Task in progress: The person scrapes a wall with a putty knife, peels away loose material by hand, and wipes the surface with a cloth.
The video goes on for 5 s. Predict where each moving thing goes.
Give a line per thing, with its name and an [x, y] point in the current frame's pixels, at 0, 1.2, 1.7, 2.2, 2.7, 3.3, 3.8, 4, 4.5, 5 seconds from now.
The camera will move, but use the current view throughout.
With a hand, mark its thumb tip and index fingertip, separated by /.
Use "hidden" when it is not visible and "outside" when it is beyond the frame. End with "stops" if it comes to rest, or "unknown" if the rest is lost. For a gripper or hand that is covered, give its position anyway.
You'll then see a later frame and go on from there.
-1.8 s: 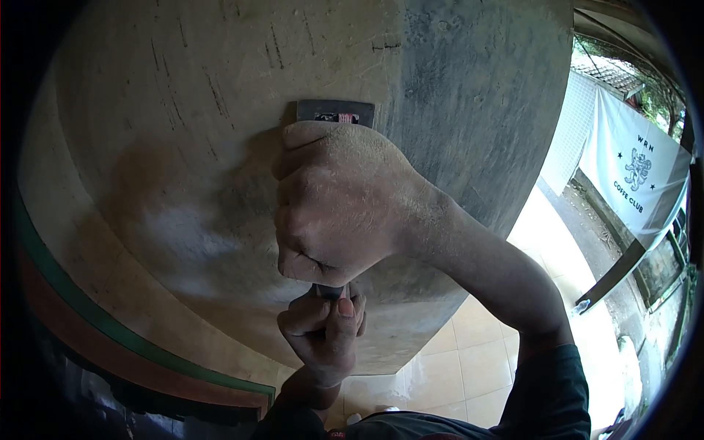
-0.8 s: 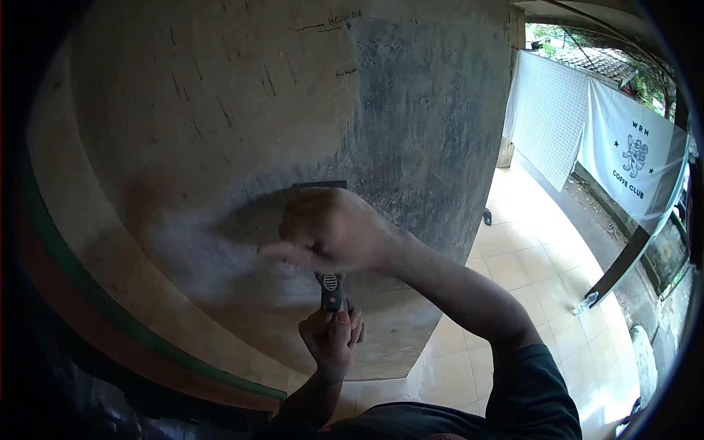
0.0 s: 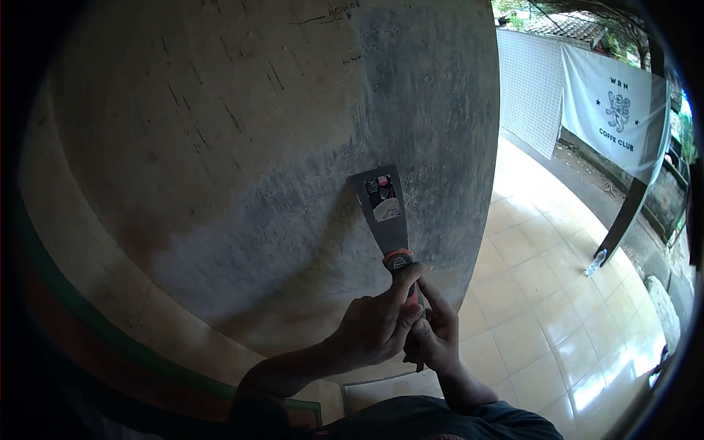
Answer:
putty knife with red and black handle: [395, 251] [397, 215] [408, 203] [405, 195] [407, 201] [399, 224] [399, 201] [395, 222] [401, 187] [398, 194]
small dark scrap of cloth: [414, 359] [393, 321] [416, 315] [413, 312] [417, 314] [407, 329] [397, 309] [393, 325] [395, 301] [393, 304]
left hand: [416, 300]/[418, 265] [404, 218]/[388, 205] [417, 203]/[401, 194] [412, 201]/[397, 191] [416, 200]/[399, 191] [420, 226]/[390, 223] [421, 208]/[387, 200] [403, 228]/[387, 216] [411, 197]/[393, 187] [409, 197]/[389, 189]
right hand: [414, 321]/[415, 277] [407, 267]/[417, 219] [425, 252]/[425, 207] [425, 242]/[422, 201] [427, 249]/[425, 207] [414, 276]/[416, 232] [408, 257]/[413, 215] [405, 275]/[410, 232] [412, 241]/[419, 198] [413, 244]/[413, 207]

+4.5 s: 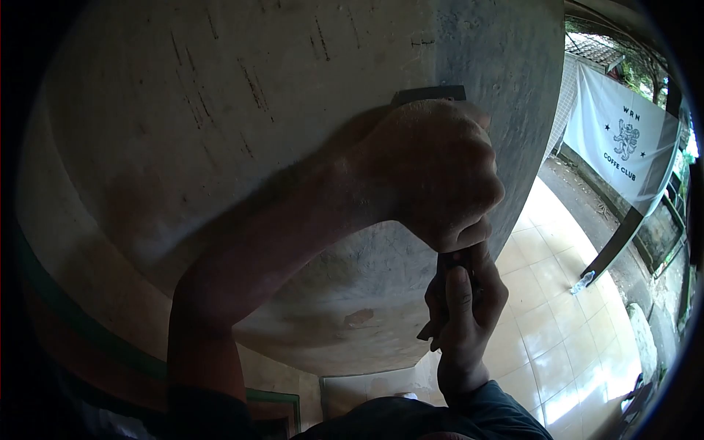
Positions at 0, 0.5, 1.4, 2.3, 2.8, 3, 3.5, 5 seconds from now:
putty knife with red and black handle: [448, 206] [446, 213] [447, 231] [396, 249] [399, 226] [394, 238] [377, 283] [389, 276]
small dark scrap of cloth: [427, 332] [428, 338] [431, 344] [409, 375] [411, 354] [411, 362] [401, 382] hidden
left hand: [459, 219]/[441, 204] [457, 218]/[437, 207] [457, 248]/[445, 231] [411, 246]/[390, 236] [406, 229]/[386, 219] [404, 243]/[384, 235] [386, 279]/[370, 274] [400, 270]/[383, 264]
right hand: [455, 269]/[461, 218] [461, 277]/[457, 229] [445, 296]/[463, 245] [420, 312]/[412, 248] [417, 295]/[409, 238] [412, 305]/[403, 246] [395, 341]/[385, 292] [416, 337]/[405, 278]

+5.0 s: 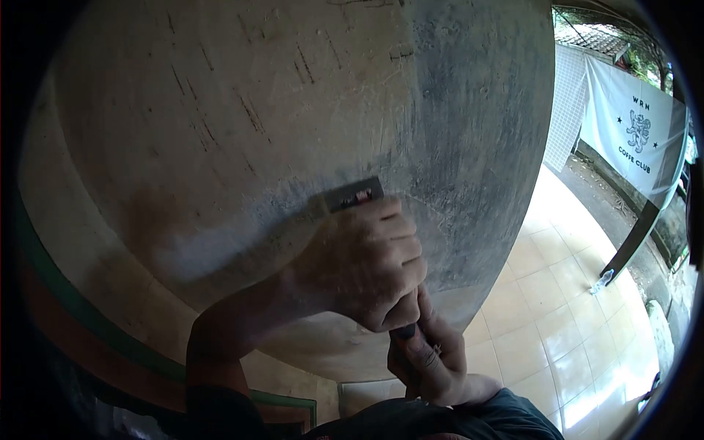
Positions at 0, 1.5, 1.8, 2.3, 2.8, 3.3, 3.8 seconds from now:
putty knife with red and black handle: [388, 282] [394, 300] [399, 291] [392, 293] [395, 260] [400, 278] [409, 248]
small dark scrap of cloth: hidden [396, 411] [410, 413] [413, 407] [416, 393] [424, 407] [436, 394]
left hand: [399, 276]/[381, 270] [407, 293]/[391, 286] [411, 283]/[392, 279] [405, 281]/[386, 278] [408, 262]/[390, 256] [414, 269]/[399, 265] [426, 246]/[407, 240]
right hand: [414, 341]/[407, 284] [399, 346]/[406, 293] [420, 340]/[416, 283] [405, 337]/[401, 283] [411, 324]/[412, 262] [422, 325]/[417, 262] [436, 302]/[429, 235]

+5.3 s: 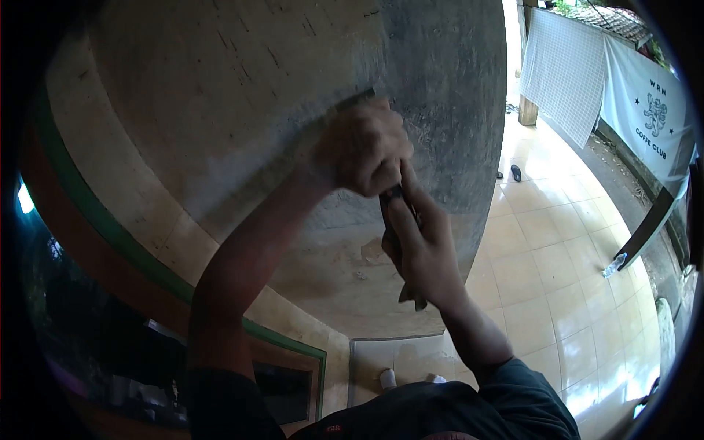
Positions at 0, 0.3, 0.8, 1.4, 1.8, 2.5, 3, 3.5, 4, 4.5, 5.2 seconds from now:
putty knife with red and black handle: [383, 172] [386, 129] [393, 165] [402, 119] [403, 132] [395, 138] [387, 119] [411, 239] [362, 258] [360, 202] [363, 184]
small dark scrap of cloth: [411, 296] [417, 264] [423, 294] [441, 257] [443, 265] [440, 267] [433, 244] [433, 335] hidden hidden hidden
left hand: [391, 163]/[384, 161] [395, 119]/[389, 119] [401, 149]/[395, 148] [408, 104]/[398, 105] [409, 115]/[399, 116] [403, 121]/[391, 120] [396, 101]/[384, 94] [418, 284]/[392, 236] [382, 297]/[362, 272] [339, 251]/[360, 269] [353, 232]/[376, 257]
right hand: [389, 200]/[393, 160] [403, 152]/[400, 121] [408, 187]/[405, 151] [418, 144]/[406, 116] [418, 156]/[399, 134] [406, 167]/[389, 151] [401, 139]/[397, 102] [427, 267]/[412, 259] [426, 305]/[414, 254] [325, 228]/[326, 209] [324, 200]/[357, 193]

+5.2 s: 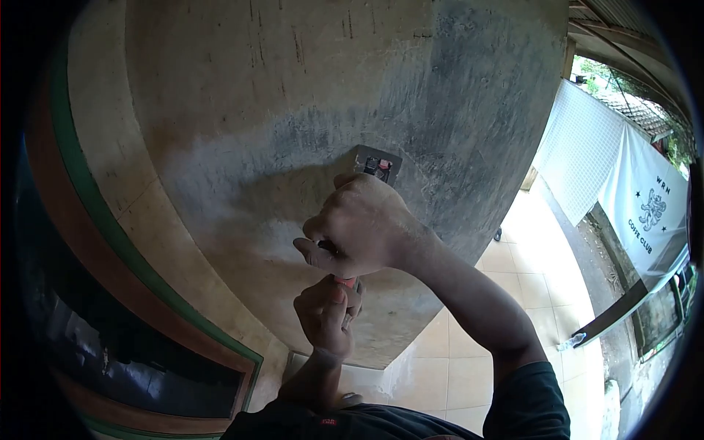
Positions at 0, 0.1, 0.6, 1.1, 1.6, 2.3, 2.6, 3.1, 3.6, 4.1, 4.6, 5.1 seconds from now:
putty knife with red and black handle: [357, 225] [351, 210] [330, 226] [342, 212] [338, 193] [323, 191] [322, 196] [307, 183] [315, 204] [314, 180] [307, 191] [312, 200]
left hand: [333, 280]/[348, 309] [314, 269]/[337, 292] [330, 336]/[346, 315] [364, 291]/[349, 291] [354, 284]/[345, 281] [334, 286]/[328, 280] [338, 283]/[327, 281] [314, 283]/[304, 285] [334, 292]/[321, 287] [326, 261]/[317, 264] [317, 279]/[306, 280] [319, 258]/[302, 246]
right hand: [308, 229]/[347, 232] [302, 227]/[337, 226] [291, 239]/[320, 235] [307, 232]/[330, 224] [307, 203]/[331, 198] [292, 188]/[313, 185] [284, 187]/[308, 182] [273, 163]/[298, 168] [278, 196]/[302, 194] [284, 167]/[310, 165] [269, 173]/[301, 171] [289, 187]/[311, 184]

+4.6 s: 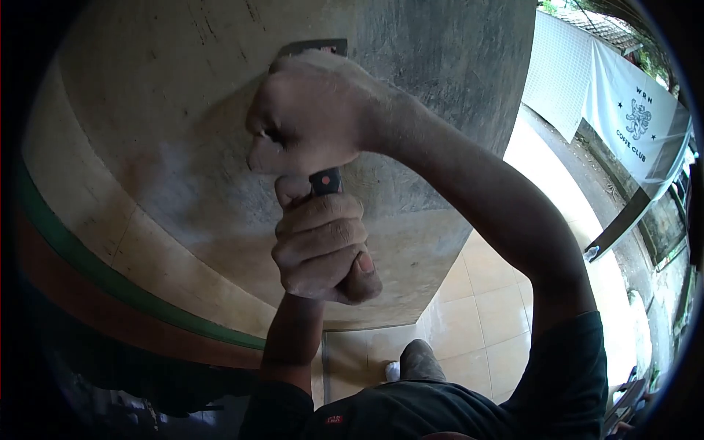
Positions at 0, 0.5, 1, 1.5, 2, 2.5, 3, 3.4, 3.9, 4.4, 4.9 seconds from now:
putty knife with red and black handle: [321, 152] [330, 161] [338, 107] [333, 127] [338, 161] [343, 126] [357, 144] [369, 153] [388, 109] [401, 93] [399, 162]
left hand: [372, 254]/[348, 259] [364, 227]/[337, 219] [323, 154]/[354, 197] [320, 163]/[338, 238] [321, 194]/[341, 257] [321, 164]/[339, 226] [343, 182]/[355, 253] [354, 187]/[362, 258] [387, 119]/[391, 200] [402, 129]/[397, 194] [414, 198]/[396, 262]
right hand: [265, 146]/[303, 133] [293, 156]/[319, 145] [296, 119]/[323, 111] [274, 119]/[307, 113] [287, 148]/[313, 142] [288, 117]/[320, 113] [285, 123]/[326, 115] [304, 133]/[342, 125] [318, 70]/[353, 65] [325, 67]/[355, 66] [327, 126]/[370, 114]

